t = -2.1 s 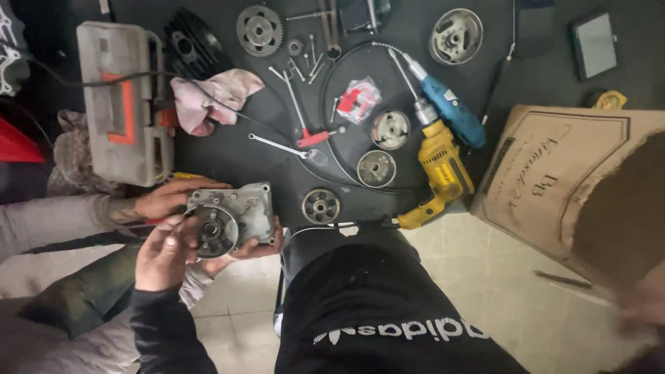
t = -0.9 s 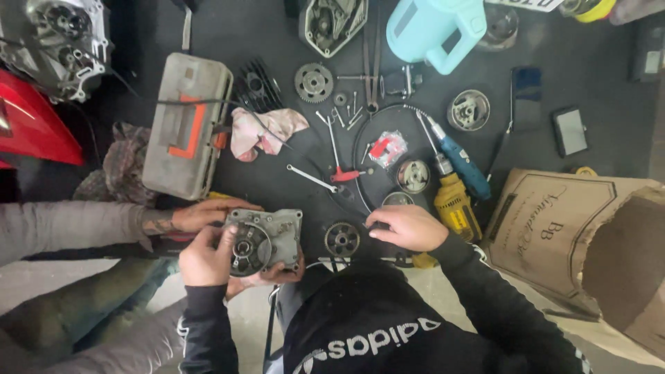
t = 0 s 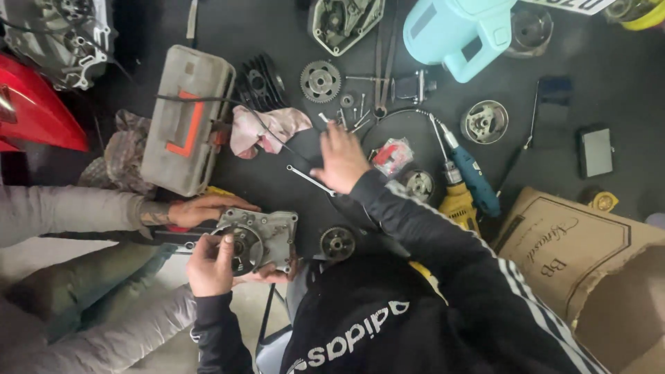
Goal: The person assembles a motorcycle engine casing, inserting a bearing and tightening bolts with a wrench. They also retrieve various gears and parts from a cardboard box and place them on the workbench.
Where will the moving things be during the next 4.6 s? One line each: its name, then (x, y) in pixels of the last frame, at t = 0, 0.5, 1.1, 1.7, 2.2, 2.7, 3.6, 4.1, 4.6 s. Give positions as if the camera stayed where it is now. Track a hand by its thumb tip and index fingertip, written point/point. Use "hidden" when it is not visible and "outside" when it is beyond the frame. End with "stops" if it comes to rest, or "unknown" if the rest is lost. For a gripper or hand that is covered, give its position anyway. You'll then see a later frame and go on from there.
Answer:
grey metal engine casing: (258, 242) (268, 242) (267, 232) (274, 239) (262, 254) (263, 248) stops
left hand: (229, 238)/(225, 244) (211, 241)/(228, 238) (228, 226)/(231, 225) (245, 236)/(243, 228) (249, 230)/(227, 236) (241, 234)/(231, 229) (241, 238)/(229, 227) (236, 234)/(226, 224) (238, 227)/(227, 218)
right hand: (315, 174)/(325, 134) (329, 215)/(322, 200) (339, 251)/(330, 240) (327, 254)/(318, 245) (250, 243)/(241, 231) (243, 236)/(237, 228) stops

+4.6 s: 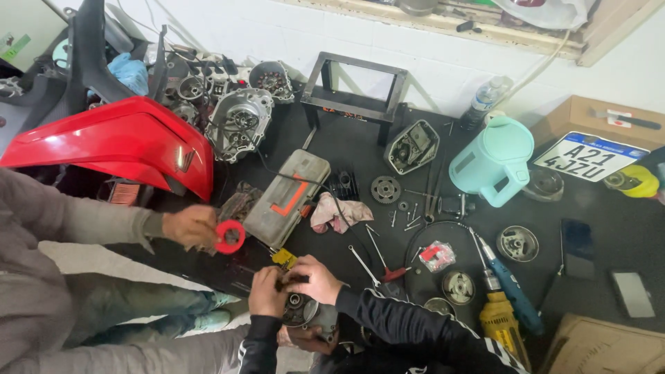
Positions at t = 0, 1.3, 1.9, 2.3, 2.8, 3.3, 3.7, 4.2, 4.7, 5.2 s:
grey metal engine casing: (306, 313) (307, 306) (301, 305) (306, 299) stops
short steel pin: hidden hidden hidden (322, 253) (316, 261) (310, 269) (304, 271) stops
right hand: (289, 290)/(287, 281) (287, 284)/(291, 273) (291, 286)/(291, 280) (303, 270)/(301, 266) (296, 284)/(292, 277) (296, 285)/(289, 272) (292, 284)/(293, 276) (293, 285)/(289, 277) (292, 281)/(292, 273) (292, 279)/(293, 272)

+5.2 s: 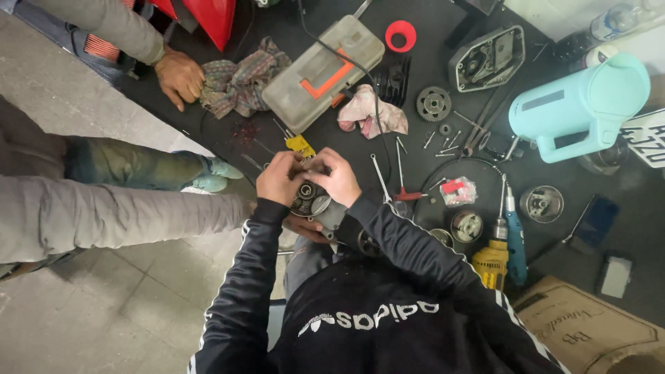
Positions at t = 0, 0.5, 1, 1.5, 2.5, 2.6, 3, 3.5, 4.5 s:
grey metal engine casing: (317, 202) (316, 201) (318, 202) (314, 205) (311, 196) (308, 197) (311, 198) (319, 188) (309, 190)
silver combination wrench: (380, 179) (380, 179) (380, 179) (380, 179) (380, 179) (380, 179) (380, 179) (351, 176) (266, 169)
short steel pin: (312, 170) (314, 172) (311, 164) (326, 157) (330, 187) (304, 175) hidden hidden hidden
left hand: (303, 175)/(301, 165) (304, 176)/(305, 157) (308, 180)/(298, 152) (303, 184)/(302, 163) (285, 192)/(286, 176) (275, 199)/(276, 187) (278, 205)/(278, 192) (301, 186)/(286, 179) (291, 191)/(286, 182)
right hand: (306, 175)/(310, 168) (305, 179)/(306, 169) (306, 170)/(305, 165) (314, 166)/(311, 166) (329, 189)/(330, 180) (308, 188)/(310, 179) (295, 196)/(299, 188) (339, 174)/(341, 165) (277, 152)/(274, 154)

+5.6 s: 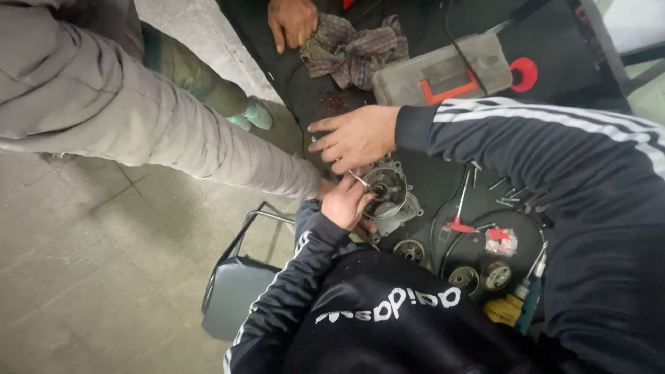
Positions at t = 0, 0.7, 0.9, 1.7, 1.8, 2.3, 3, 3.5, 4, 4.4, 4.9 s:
grey metal engine casing: (388, 196) (396, 204) (402, 207) (401, 212) (402, 214) (414, 225) (430, 218) (435, 207) (436, 205) (439, 206) (436, 212)
silver combination wrench: (354, 176) (387, 165) (392, 171) (399, 183) (401, 186) (407, 191) (486, 212) (459, 224) (437, 197) (433, 194) (421, 196)
left hand: (371, 196)/(369, 185) (384, 194)/(383, 183) (408, 217)/(400, 175) (403, 206)/(396, 181) (402, 207)/(398, 181) (397, 214)/(399, 202) (403, 216)/(402, 209) (408, 214)/(410, 207) (407, 206)/(411, 201) (411, 207)/(412, 202) (405, 214)/(411, 206)
right hand: (356, 171)/(342, 164) (394, 165)/(392, 152) (401, 177)/(393, 158) (408, 185)/(414, 169) (408, 188)/(418, 171) (415, 206)/(414, 179) (483, 218)/(494, 210) (470, 232)/(473, 226) (451, 199)/(463, 192) (444, 194)/(451, 182) (433, 194)/(434, 185)

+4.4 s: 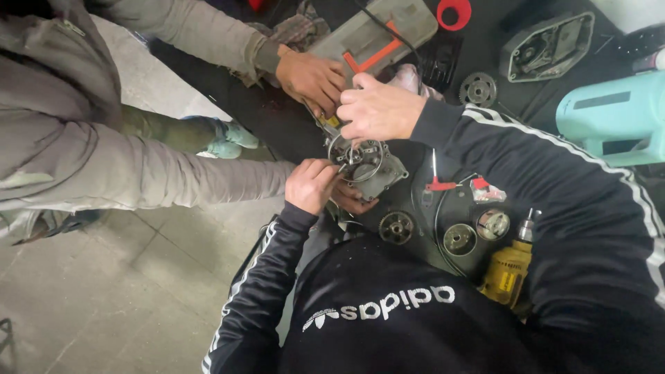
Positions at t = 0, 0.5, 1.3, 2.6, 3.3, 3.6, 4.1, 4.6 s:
grey metal engine casing: (365, 164) (367, 171) (366, 172) (358, 164) stops
silver combination wrench: (350, 155) (341, 162) (349, 168) (355, 161) (393, 160) (371, 175) (364, 179) (369, 184)
left hand: (339, 175)/(336, 170) (339, 183)/(339, 174) (335, 185)/(340, 175) (343, 179)/(339, 172) (343, 186)/(349, 176) (343, 186)/(348, 177) stops
right hand: (357, 151)/(358, 138) (348, 155)/(346, 146) (354, 164)/(360, 148) (363, 158)/(367, 136) (393, 172)/(403, 153) (374, 182)/(386, 167) (369, 179)/(381, 168) (372, 187)/(391, 179)

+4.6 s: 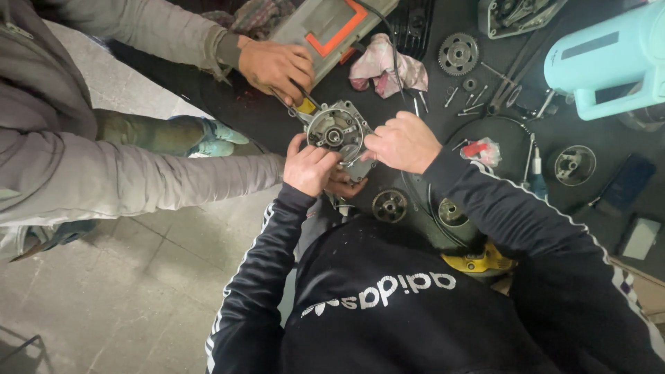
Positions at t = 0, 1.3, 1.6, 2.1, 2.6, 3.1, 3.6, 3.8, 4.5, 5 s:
grey metal engine casing: (342, 138) (351, 145) (351, 145) (351, 145) (351, 145) (358, 143) (357, 142) (356, 143) (350, 140) (357, 138)
silver combination wrench: (359, 158) (431, 136) (435, 187) (442, 190) stops
short steel pin: hidden hidden (361, 198) (380, 191) (385, 199) (378, 191) hidden hidden hidden hidden
left hand: (333, 163)/(337, 158) (319, 189)/(318, 179) (357, 209)/(358, 196) (387, 207)/(379, 200) (361, 184)/(358, 173) (360, 180)/(362, 165) (367, 170)/(373, 148) (361, 171)/(371, 150) (369, 181)/(370, 153) (354, 173)/(362, 164)
right hand: (363, 161)/(381, 149) (430, 142)/(436, 137) (429, 194)/(431, 190) (391, 198)/(388, 195) (390, 178)/(386, 183) (391, 175)/(385, 181) (393, 171)/(382, 181) (391, 173)/(382, 184) (376, 158)/(380, 147) (386, 160)/(392, 158)

